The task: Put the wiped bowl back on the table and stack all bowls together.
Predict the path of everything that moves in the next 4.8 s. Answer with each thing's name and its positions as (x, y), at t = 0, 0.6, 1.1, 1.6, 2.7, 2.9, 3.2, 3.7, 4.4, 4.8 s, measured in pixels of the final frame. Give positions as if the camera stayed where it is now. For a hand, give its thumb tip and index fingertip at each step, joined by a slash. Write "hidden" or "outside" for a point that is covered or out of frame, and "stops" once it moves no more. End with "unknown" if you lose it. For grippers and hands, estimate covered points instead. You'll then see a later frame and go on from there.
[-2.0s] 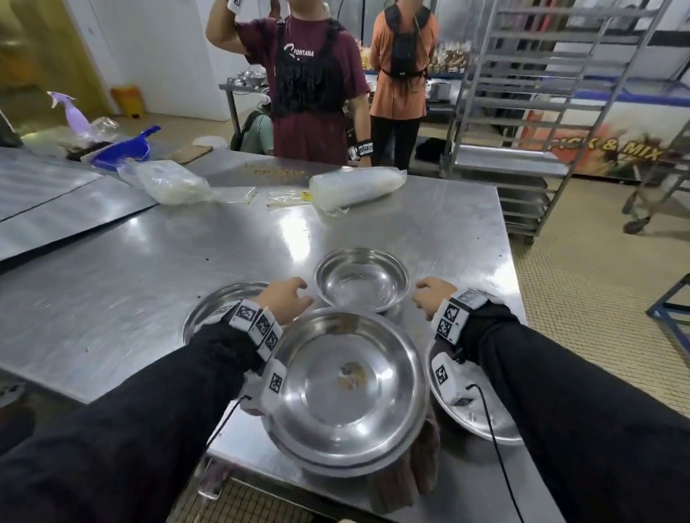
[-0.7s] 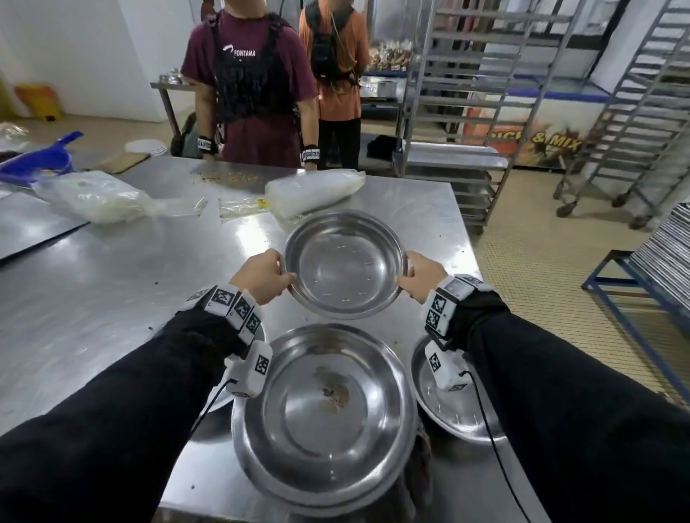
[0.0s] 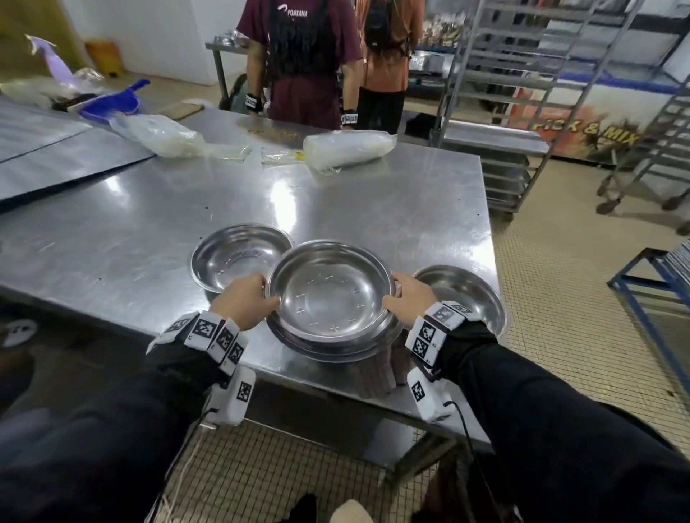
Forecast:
medium steel bowl: (330, 292) (331, 303) stops
steel bowl with embossed pattern: (240, 259) (240, 259) (240, 259) (242, 262) (326, 272) (333, 289) (334, 300) (343, 301) stops
left hand: (278, 299)/(270, 296) (270, 296)/(260, 289) (205, 278)/(186, 275) (202, 280)/(200, 282) (276, 269)/(269, 260) (281, 282)/(273, 276) (282, 290)/(274, 285) (332, 265)/(327, 262) (416, 289)/(408, 287) (419, 273)/(414, 268)
right hand: (387, 299)/(385, 283) (379, 294)/(382, 280) (309, 236)/(302, 228) (282, 252)/(290, 250) (381, 271)/(385, 255) (388, 288)/(388, 275) (389, 297)/(391, 295) (447, 286)/(443, 279) (491, 307)/(495, 303) (497, 286)/(495, 279)

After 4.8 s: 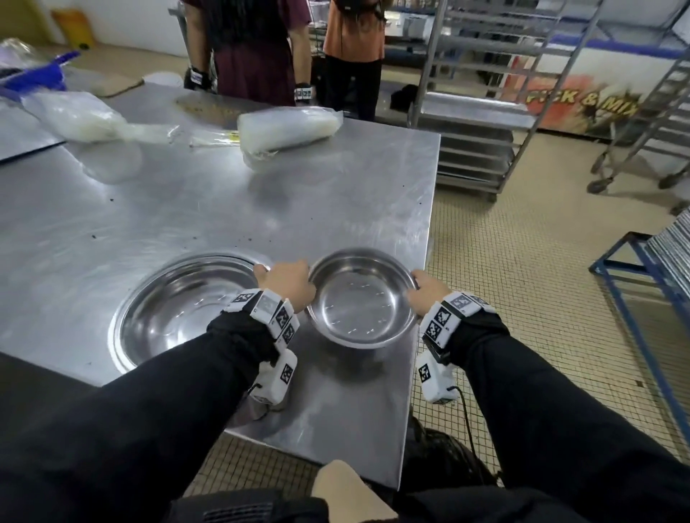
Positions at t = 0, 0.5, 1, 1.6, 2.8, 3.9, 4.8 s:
large steel bowl with sticker: (192, 315) (192, 315) (192, 315) (187, 327) outside (275, 445) (274, 441)
medium steel bowl: (192, 314) (192, 314) (192, 314) (188, 324) outside (276, 442) (275, 437)
steel bowl with embossed pattern: (192, 313) (192, 313) (192, 313) (179, 325) outside (274, 445) (272, 440)
small steel bowl: (361, 298) (285, 269) (143, 301) (134, 330) outside (263, 460) (260, 457)
left hand: (307, 280)/(307, 273) (258, 240)/(258, 234) (159, 275)/(165, 259) (140, 313)/(128, 302) outside (253, 435)/(242, 414) (259, 466)/(258, 426)
right hand: (400, 293)/(404, 283) (367, 261)/(375, 245) (256, 300)/(272, 279) (247, 331)/(273, 323) outside (304, 444)/(318, 427) (285, 464)/(302, 442)

